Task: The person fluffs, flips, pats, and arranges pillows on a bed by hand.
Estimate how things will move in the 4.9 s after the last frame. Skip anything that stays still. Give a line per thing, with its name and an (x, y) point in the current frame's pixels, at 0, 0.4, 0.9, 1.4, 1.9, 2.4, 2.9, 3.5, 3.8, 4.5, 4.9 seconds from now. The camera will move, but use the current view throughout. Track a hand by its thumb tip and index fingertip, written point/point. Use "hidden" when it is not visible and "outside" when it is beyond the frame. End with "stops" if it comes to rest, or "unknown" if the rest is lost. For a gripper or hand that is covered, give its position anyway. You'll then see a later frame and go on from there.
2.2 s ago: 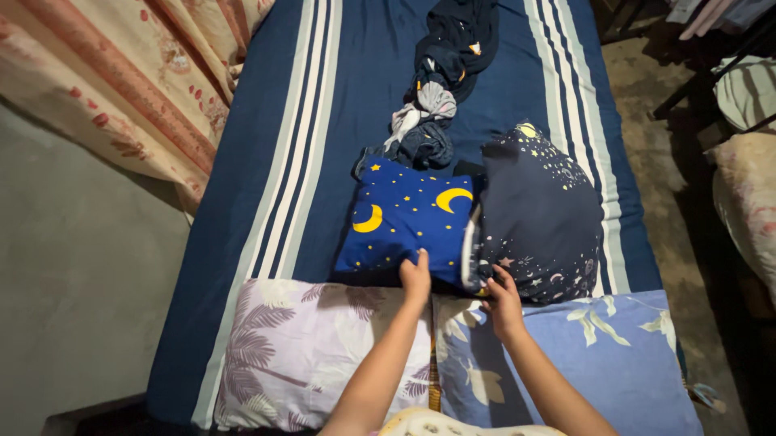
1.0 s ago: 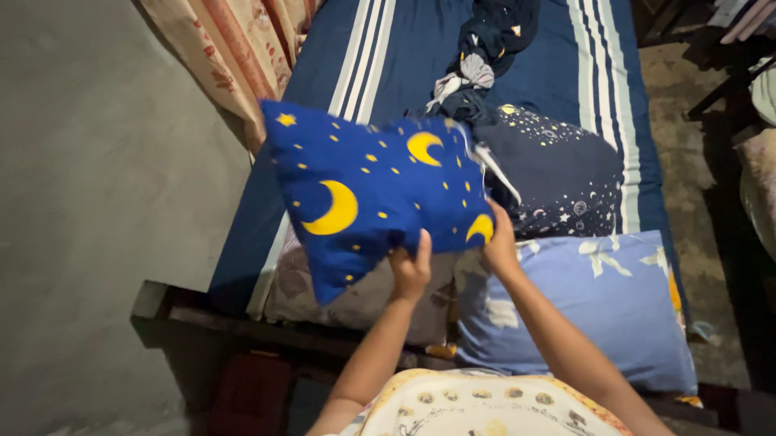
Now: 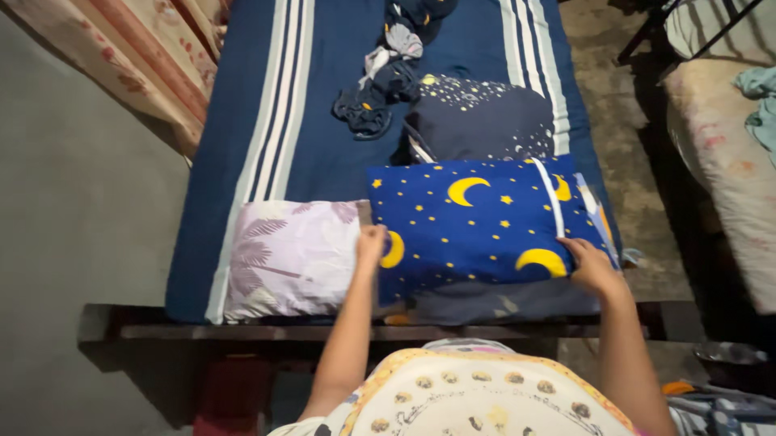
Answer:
blue pillow with yellow moons and stars: (479, 224) (478, 225) (476, 238) (489, 238) (487, 236) (486, 233) (483, 225) (500, 202) (548, 235) (506, 234) (505, 235)
left hand: (385, 222)/(386, 230) (397, 230)/(386, 234) (436, 260)/(410, 223) (485, 275)/(454, 234) (477, 279)/(450, 242) (472, 276)/(467, 250) (468, 264)/(462, 235) (430, 237)/(433, 211) (457, 224)/(465, 200) (474, 256)/(444, 229) (428, 242)/(403, 236)
right hand: (572, 276)/(562, 239) (558, 220)/(584, 201) (568, 258)/(590, 223) (493, 264)/(497, 231) (485, 257)/(487, 228) (484, 255)/(484, 226) (512, 289)/(489, 262) (578, 200)/(564, 186) (597, 190)/(598, 178) (537, 238)/(574, 208) (597, 224)/(613, 233)

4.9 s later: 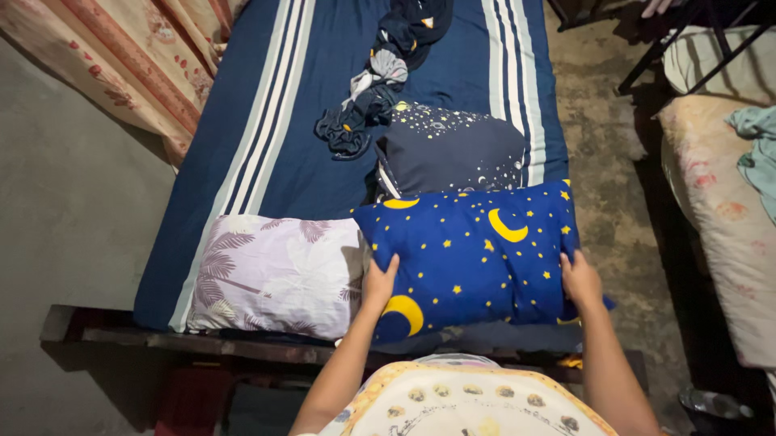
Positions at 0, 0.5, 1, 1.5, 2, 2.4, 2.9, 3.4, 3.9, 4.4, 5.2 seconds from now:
blue pillow with yellow moons and stars: (473, 257) (472, 289) (485, 282) (485, 266) (485, 281) (483, 278) (490, 284) (493, 294) (498, 293) (496, 300) (483, 291)
left hand: (396, 258)/(374, 251) (379, 280)/(353, 259) (464, 313)/(451, 272) (456, 296)/(442, 255) (448, 287)/(436, 253) (388, 290)/(358, 279) (404, 306)/(398, 284) (402, 273)/(388, 239) (446, 285)/(438, 272) (417, 254)/(408, 237) (382, 254)/(369, 250)
right hand: (563, 252)/(579, 263) (539, 309)/(558, 282) (469, 285)/(476, 254) (463, 278)/(470, 252) (467, 278)/(471, 253) (465, 260)/(477, 234) (440, 240)/(441, 203) (449, 252)/(450, 235) (444, 226)/(447, 210) (437, 264)/(438, 236) (435, 318)/(442, 270)

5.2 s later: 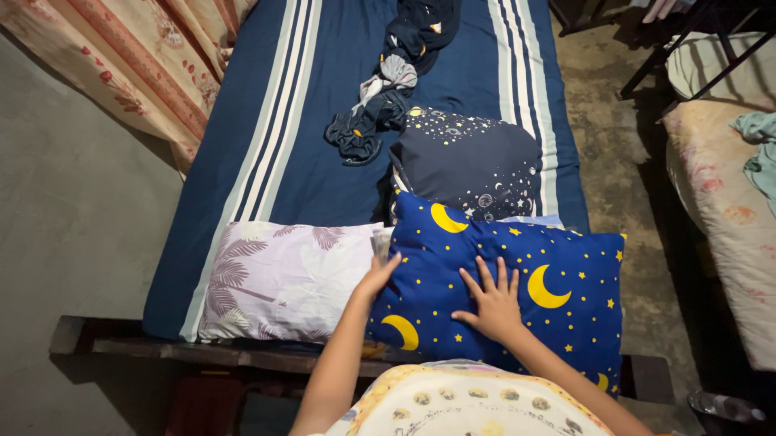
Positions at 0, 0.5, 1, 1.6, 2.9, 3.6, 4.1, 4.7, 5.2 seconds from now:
blue pillow with yellow moons and stars: (503, 291) (509, 282) (504, 289) (497, 285) (474, 285) (466, 286) (470, 284) (478, 280) (475, 278)
left hand: (399, 255)/(385, 251) (424, 288)/(416, 283) (410, 286)/(388, 279) (420, 305)/(411, 291) (361, 276)/(341, 267) (498, 295)/(495, 261) (498, 291)/(496, 277) (500, 302)/(498, 265) (499, 302)/(501, 271)
right hand: (456, 318)/(462, 270) (455, 273)/(458, 244) (443, 351)/(435, 302) (456, 324)/(443, 300) (529, 275)/(537, 259) (532, 292)/(553, 264) (552, 264)/(556, 259) (584, 244)/(583, 237) (557, 279)/(563, 245)

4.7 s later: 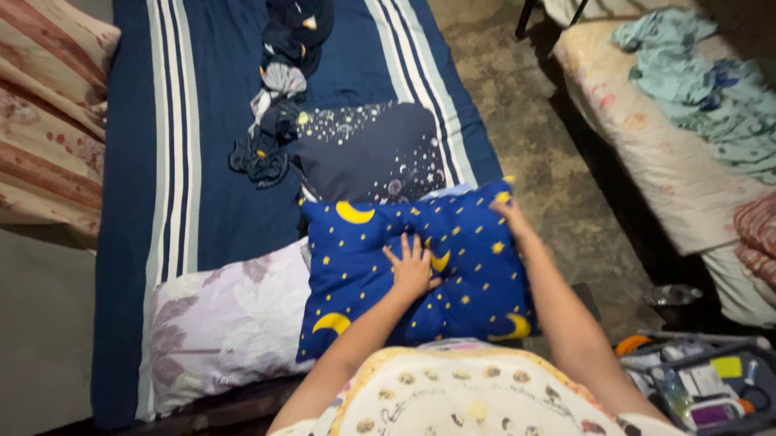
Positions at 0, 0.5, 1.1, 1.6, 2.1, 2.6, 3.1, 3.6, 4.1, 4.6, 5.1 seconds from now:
blue pillow with yellow moons and stars: (415, 266) (412, 265) (416, 261) (414, 247) (412, 261) (421, 263) (418, 254) (419, 252) (415, 262) stops
left hand: (439, 281)/(427, 246) (438, 281)/(431, 251) (451, 309)/(438, 261) (441, 282)/(436, 245) (425, 336)/(421, 281) (423, 317)/(432, 279) (377, 285)/(351, 263) (308, 263)/(314, 262) (345, 272)/(333, 250) (341, 232)/(326, 222) (401, 284)/(395, 260)
right hand: (492, 202)/(493, 195) (481, 242)/(476, 209) (502, 272)/(532, 253) (487, 283)/(514, 242) (494, 281)/(489, 264) (464, 306)/(464, 269) (469, 277)/(465, 251) (522, 225)/(532, 235) (453, 229)/(455, 212) (456, 212)/(465, 195) (403, 282)/(400, 256)

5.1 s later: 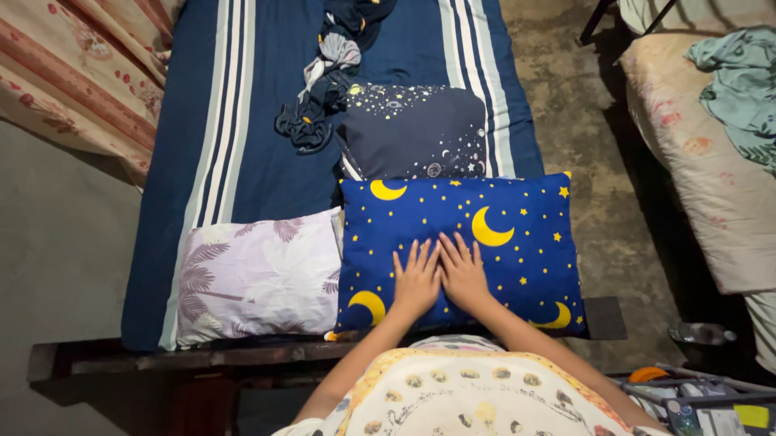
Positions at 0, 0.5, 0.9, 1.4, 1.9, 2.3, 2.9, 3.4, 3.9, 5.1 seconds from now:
blue pillow with yellow moons and stars: (458, 254) (453, 248) (456, 248) (370, 239) (277, 260) (279, 262) (272, 269) (265, 271) (247, 281) (247, 281)
light blue floral pillow: (505, 247) (505, 247) (505, 247) (505, 247) (505, 247) (505, 247) (505, 247) (505, 247) (505, 247) (460, 276)
left hand: (438, 270)/(436, 245) (356, 267)/(345, 266) (344, 264)/(343, 260) (248, 282)/(248, 277) (175, 316)/(155, 317) (235, 298)/(255, 301) (250, 302)/(243, 319) (316, 305)/(293, 279) (366, 305)/(361, 277) (400, 291)/(383, 271)
right hand: (441, 269)/(442, 242) (541, 244)/(558, 242) (555, 245)/(553, 238) (470, 232)/(467, 217) (373, 248)/(374, 249) (356, 275)/(368, 269) (358, 284)/(378, 275) (356, 297)/(347, 271) (407, 271)/(406, 257) (564, 282)/(567, 289)

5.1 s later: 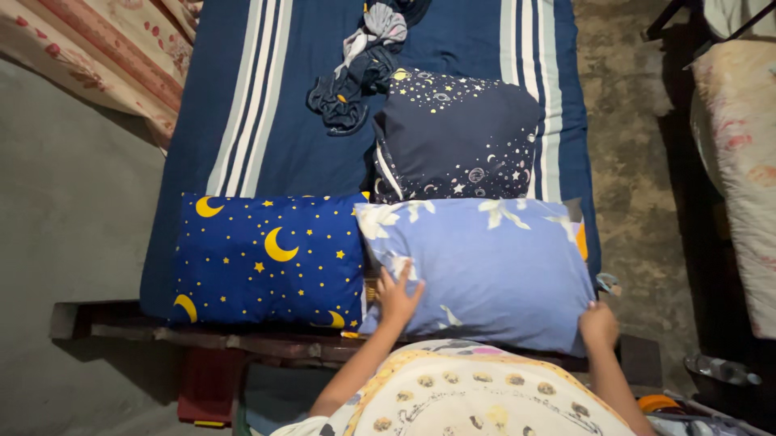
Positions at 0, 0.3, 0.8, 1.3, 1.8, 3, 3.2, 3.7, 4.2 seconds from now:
dark navy space-print pillow: (456, 137) (456, 137) (456, 137) (466, 113) (478, 98) (469, 248) (473, 252) (465, 251) (465, 257)
left hand: (419, 282)/(404, 259) (378, 279)/(369, 268) (405, 219)/(406, 211) (421, 158)/(410, 156) (472, 148)/(467, 138) (352, 279)/(347, 277) (380, 239)/(367, 243) (348, 237)/(344, 222) (362, 260)/(353, 253)
right hand: (591, 295)/(593, 301) (556, 277)/(572, 266) (509, 228)/(515, 213) (501, 189)/(517, 176) (526, 178)/(543, 171) (576, 227)/(578, 238) (563, 237)/(564, 254) (594, 230)/(580, 237) (589, 253)/(602, 250)

